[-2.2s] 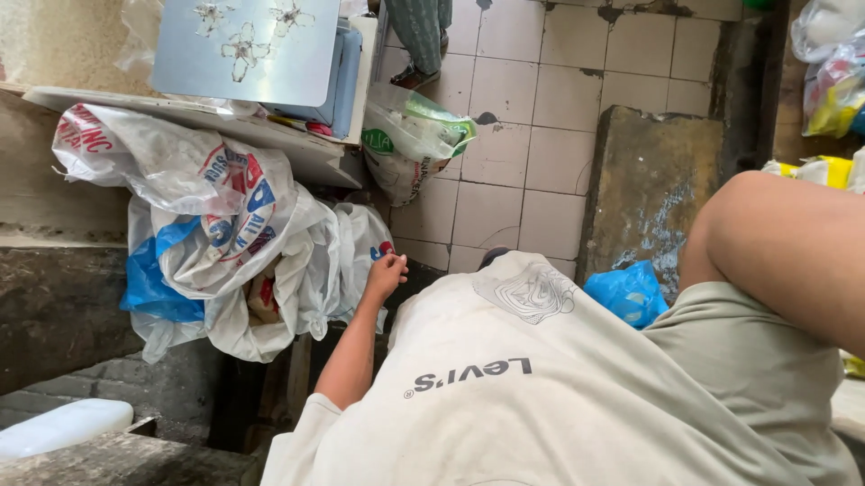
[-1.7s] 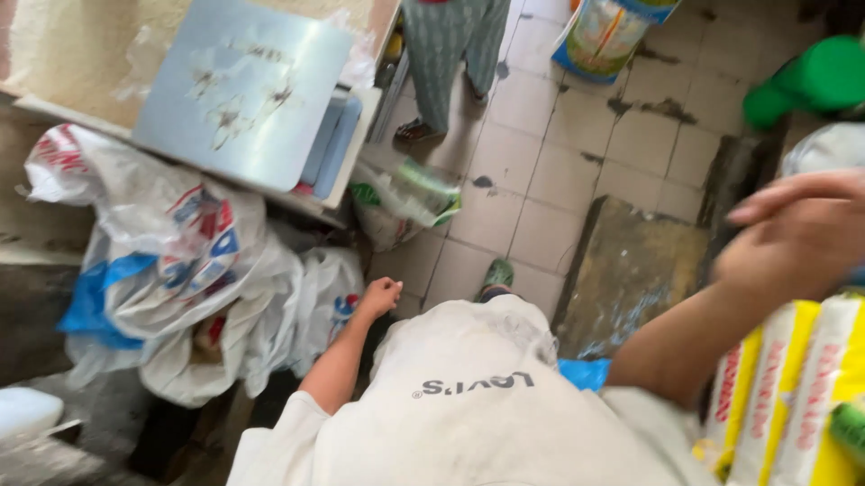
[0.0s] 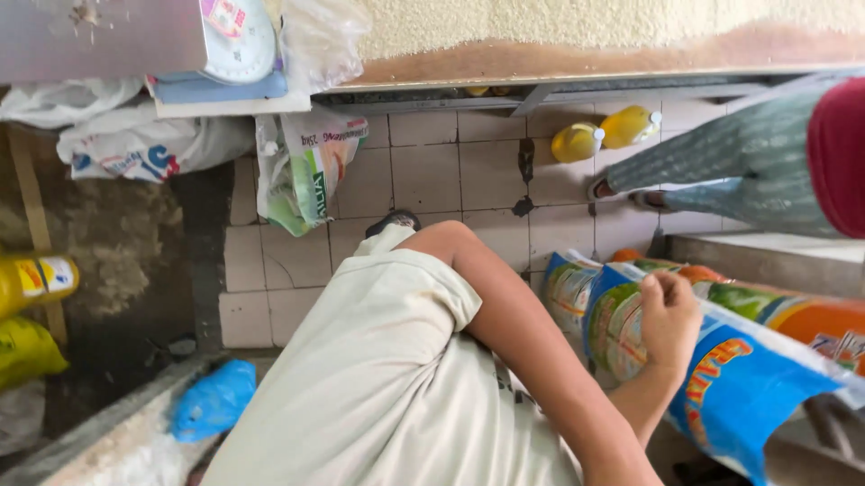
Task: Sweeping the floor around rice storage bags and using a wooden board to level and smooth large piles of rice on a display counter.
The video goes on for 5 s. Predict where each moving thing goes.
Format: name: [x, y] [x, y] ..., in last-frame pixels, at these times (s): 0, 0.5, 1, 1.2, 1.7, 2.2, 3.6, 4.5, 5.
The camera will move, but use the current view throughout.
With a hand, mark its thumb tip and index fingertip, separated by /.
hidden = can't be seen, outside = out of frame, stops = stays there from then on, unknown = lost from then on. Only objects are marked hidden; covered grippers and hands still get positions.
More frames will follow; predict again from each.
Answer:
rectangular wooden board: hidden outside outside outside outside [628, 189] [741, 255] [752, 135] [760, 185]
right hand: [651, 282]/[647, 281] [575, 125]/[577, 122] outside outside outside [688, 154]/[691, 157] outside outside outside

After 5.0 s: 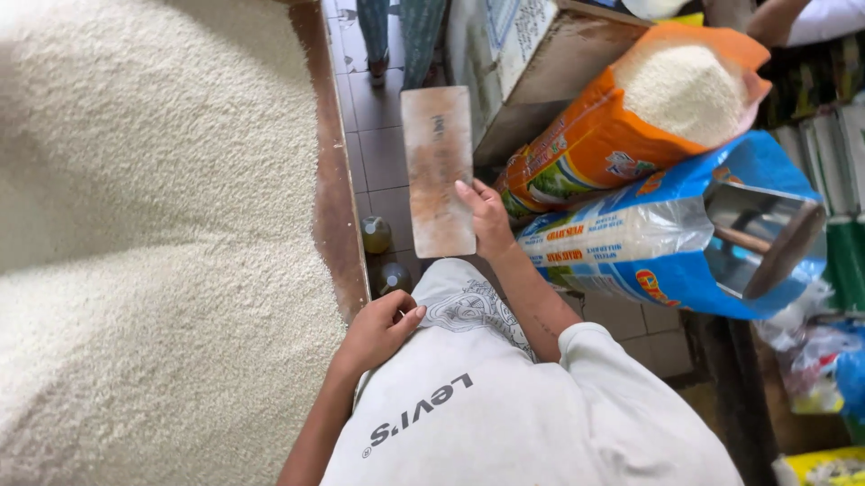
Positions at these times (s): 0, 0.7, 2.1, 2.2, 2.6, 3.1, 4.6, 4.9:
rectangular wooden board: [439, 173] outside outside [169, 5] [216, 133] [151, 120] [320, 120] [152, 91]
left hand: [422, 311]/[416, 315] [340, 174]/[346, 189] [302, 106]/[308, 130] [301, 117]/[307, 140] [319, 195]/[325, 206] [322, 248]/[338, 254] [270, 94]/[293, 112] [267, 114]/[288, 126]
right hand: [454, 181]/[449, 179] outside/[313, 19] outside outside [239, 133]/[247, 132] [161, 109]/[171, 110] [285, 74]/[299, 79] [143, 51]/[146, 52]

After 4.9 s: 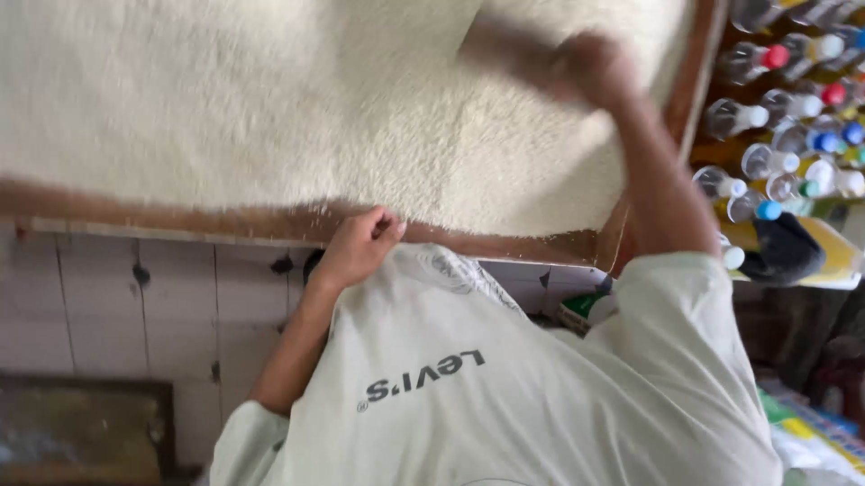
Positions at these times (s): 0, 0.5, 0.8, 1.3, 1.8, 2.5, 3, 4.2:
rectangular wooden board: [524, 57] [297, 226] [235, 119] [168, 44] [120, 133] [70, 39] [199, 203] hidden
left hand: [403, 228]/[392, 241] [251, 314]/[260, 319] [249, 358]/[262, 364] [78, 347]/[90, 346] [80, 354]/[97, 354] [77, 318]/[97, 318] [119, 287]/[133, 296] [118, 276]/[139, 279]
right hand: [565, 65]/[566, 67] [330, 217]/[325, 210] [246, 125]/[250, 122] [209, 59]/[211, 53] [140, 138]/[146, 127] [97, 52]/[100, 46] [220, 184]/[226, 182] unknown

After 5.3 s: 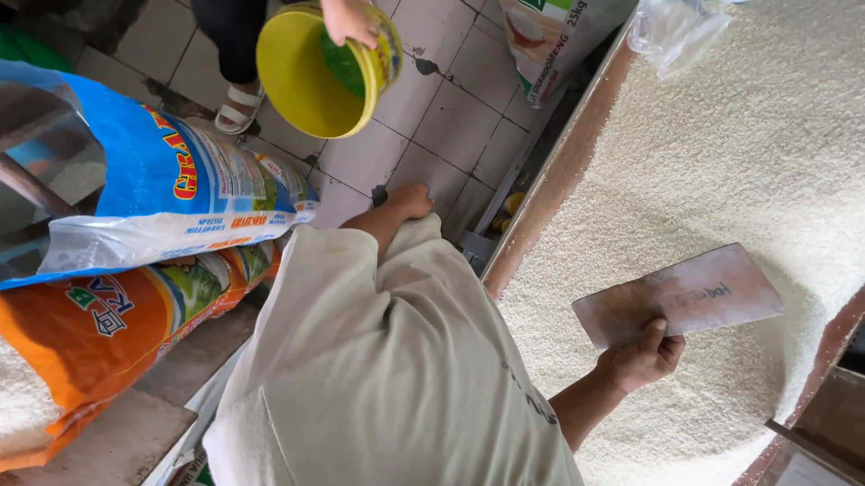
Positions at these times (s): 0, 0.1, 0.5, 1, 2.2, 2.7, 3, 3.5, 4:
rectangular wooden board: [676, 297] [681, 293] [660, 247] [617, 39] outside outside outside outside outside
left hand: [432, 201]/[424, 196] [432, 200]/[424, 197] [423, 188]/[415, 193] [364, 145]/[365, 151] [344, 113]/[344, 120] [357, 108]/[353, 114] [345, 111]/[344, 118] [329, 111]/[328, 120] [332, 109]/[330, 123]
right hand: [654, 319]/[669, 314] [657, 313]/[674, 307] [641, 272]/[647, 268] [613, 74]/[620, 68] outside outside outside outside outside

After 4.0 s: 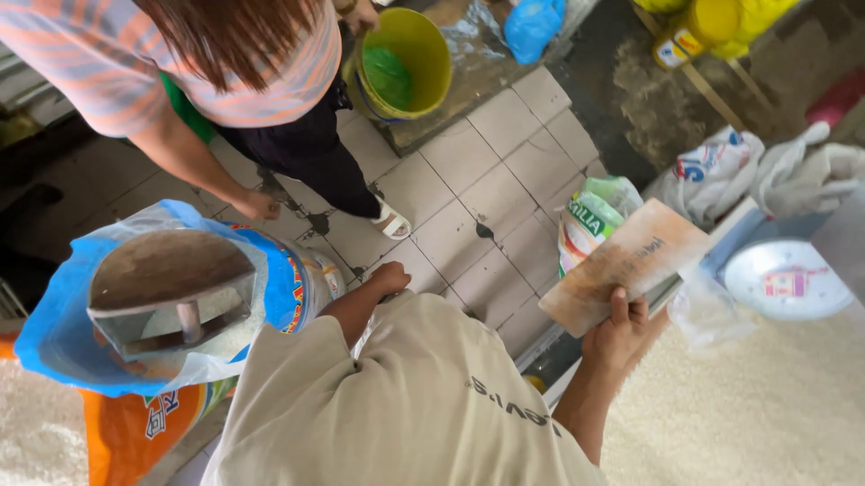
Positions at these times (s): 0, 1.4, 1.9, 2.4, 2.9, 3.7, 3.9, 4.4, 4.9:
rectangular wooden board: [624, 267] [635, 301] [634, 291] [637, 294] [638, 291] [645, 295] [651, 300] [690, 378] outside
left hand: [408, 276]/[400, 282] [419, 281]/[411, 286] [420, 280]/[412, 285] [423, 279]/[414, 282] [422, 278]/[413, 282] [425, 279]/[415, 282] [427, 279]/[417, 282] [434, 291]/[424, 292] [513, 296]/[502, 291]
right hand: [622, 287]/[625, 293] [635, 315]/[640, 317] [635, 304]/[639, 307] [637, 305]/[643, 307] [638, 306]/[643, 308] [643, 309]/[656, 301] [646, 316]/[658, 308] [677, 395]/[678, 402] outside

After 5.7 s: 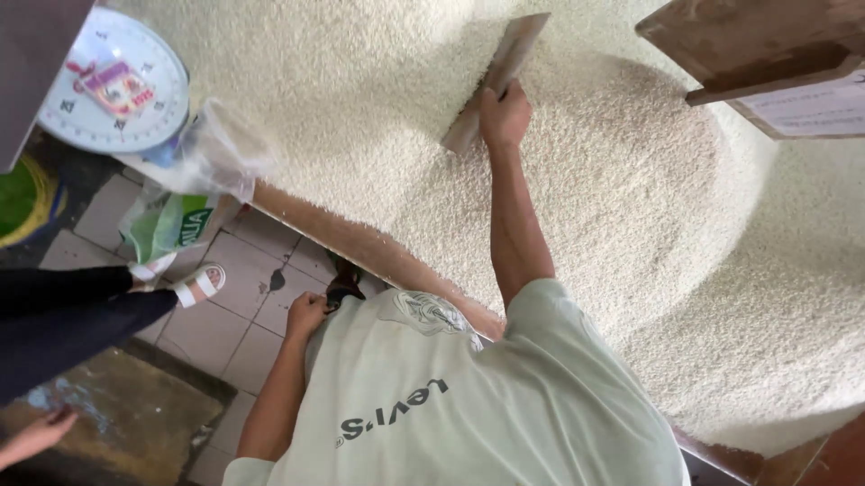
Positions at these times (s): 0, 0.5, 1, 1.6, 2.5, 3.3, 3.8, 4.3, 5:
rectangular wooden board: [495, 81] [509, 5] [562, 160] [483, 195] [559, 187] [675, 207] [605, 325] [573, 276] [522, 198]
left hand: [323, 296]/[325, 306] [292, 234]/[298, 236] [307, 218]/[304, 223] [309, 229]/[304, 233] [344, 249]/[335, 252] [345, 257]/[345, 251] [342, 258]/[339, 253] [350, 253]/[340, 253] [350, 255]/[341, 248]
right hand: [494, 100]/[494, 100] [511, 33]/[513, 42] [538, 176]/[538, 181] [498, 214]/[496, 215] [564, 214]/[564, 209] [691, 220]/[688, 222] [626, 329]/[626, 334] unknown

